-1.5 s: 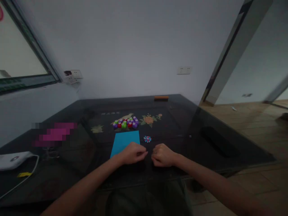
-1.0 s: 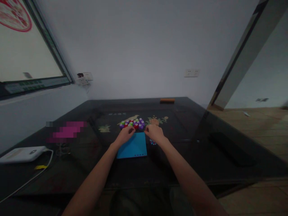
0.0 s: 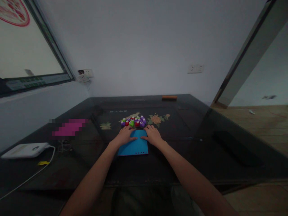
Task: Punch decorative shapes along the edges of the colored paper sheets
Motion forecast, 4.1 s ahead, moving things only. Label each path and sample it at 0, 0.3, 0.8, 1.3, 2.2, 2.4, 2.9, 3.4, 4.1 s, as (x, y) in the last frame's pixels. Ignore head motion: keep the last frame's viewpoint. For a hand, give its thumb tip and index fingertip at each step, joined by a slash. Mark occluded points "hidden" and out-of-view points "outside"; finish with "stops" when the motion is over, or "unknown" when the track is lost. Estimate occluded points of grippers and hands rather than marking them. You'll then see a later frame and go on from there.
blue paper sheet: (134, 142) (134, 142) (134, 142) (134, 141) (137, 130) (140, 125) (142, 121) (141, 120) (125, 110)
left hand: (137, 138)/(136, 130) (136, 138)/(136, 130) (132, 132)/(135, 129) (132, 130)/(134, 130) (128, 120)/(124, 114) (133, 121)/(130, 117) (141, 130)/(141, 125) (140, 130)/(140, 128) (130, 121)/(129, 124)
right hand: (141, 136)/(144, 130) (142, 136)/(144, 130) (142, 137)/(144, 129) (142, 137)/(145, 129) (143, 127)/(147, 131) (145, 123)/(147, 127) (150, 119)/(149, 121) (150, 119)/(149, 122) (145, 120)/(145, 124)

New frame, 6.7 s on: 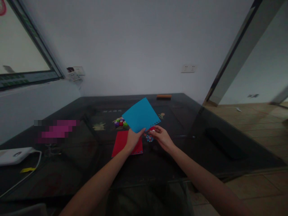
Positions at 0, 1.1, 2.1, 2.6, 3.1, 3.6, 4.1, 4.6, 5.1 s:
left hand: (145, 129)/(143, 128) (145, 128)/(143, 130) (147, 131)/(146, 130) (147, 131)/(146, 131) stops

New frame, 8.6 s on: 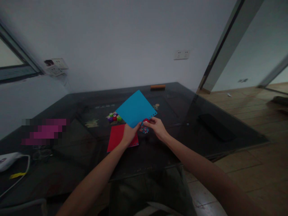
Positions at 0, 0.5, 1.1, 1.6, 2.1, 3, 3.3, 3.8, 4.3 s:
blue paper sheet: (136, 109) (136, 109) (136, 109) (135, 108) (135, 109) (141, 169) (141, 170) (133, 172) (133, 173)
red craft punch: (146, 121) (146, 121) (146, 121) (145, 121) (145, 121) (148, 132) (149, 142) (151, 149) (153, 151)
left hand: (141, 122)/(140, 122) (142, 123)/(141, 124) (141, 123)/(140, 123) (139, 122)/(138, 121) (139, 122)/(137, 121) (136, 139)/(143, 133) (136, 143)/(143, 139) (138, 145)/(145, 142) (139, 147)/(146, 143)
right hand: (144, 123)/(144, 120) (144, 123)/(145, 120) (144, 123)/(145, 120) (143, 124)/(144, 121) (143, 125)/(144, 120) (152, 141)/(147, 136) (157, 149)/(148, 146) (159, 153)/(150, 152) (160, 154)/(151, 155)

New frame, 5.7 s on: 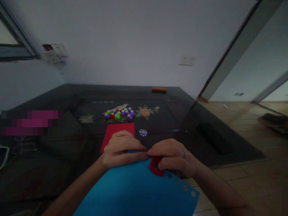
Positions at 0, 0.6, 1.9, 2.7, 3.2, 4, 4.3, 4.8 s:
blue paper sheet: (137, 192) (151, 189) (149, 192) (158, 172) (144, 133) (133, 105) stops
red craft punch: (157, 166) (156, 158) (157, 164) (155, 140) (152, 131) (149, 123) (155, 118) (164, 111)
left hand: (141, 160)/(148, 157) (137, 156)/(147, 151) (138, 160)/(149, 157) (137, 145)/(146, 141) unknown
right hand: (162, 170)/(153, 169) (165, 168)/(158, 161) (165, 168)/(154, 170) (161, 146)/(152, 142) (148, 125)/(147, 124) (149, 123)/(147, 120) (154, 118)/(153, 114) (162, 111)/(163, 110)

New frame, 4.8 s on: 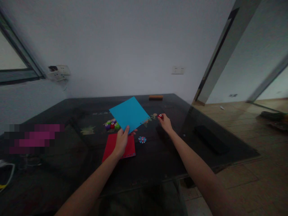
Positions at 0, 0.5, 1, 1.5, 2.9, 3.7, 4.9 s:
blue paper sheet: (130, 114) (132, 114) (131, 114) (133, 115) (134, 127) (127, 126) (131, 127)
right hand: (158, 117)/(159, 116) (157, 121)/(158, 120) (158, 121)/(159, 120) (158, 116)/(158, 116) (137, 122)/(137, 123) (133, 126)/(135, 126) (134, 127)/(135, 128)

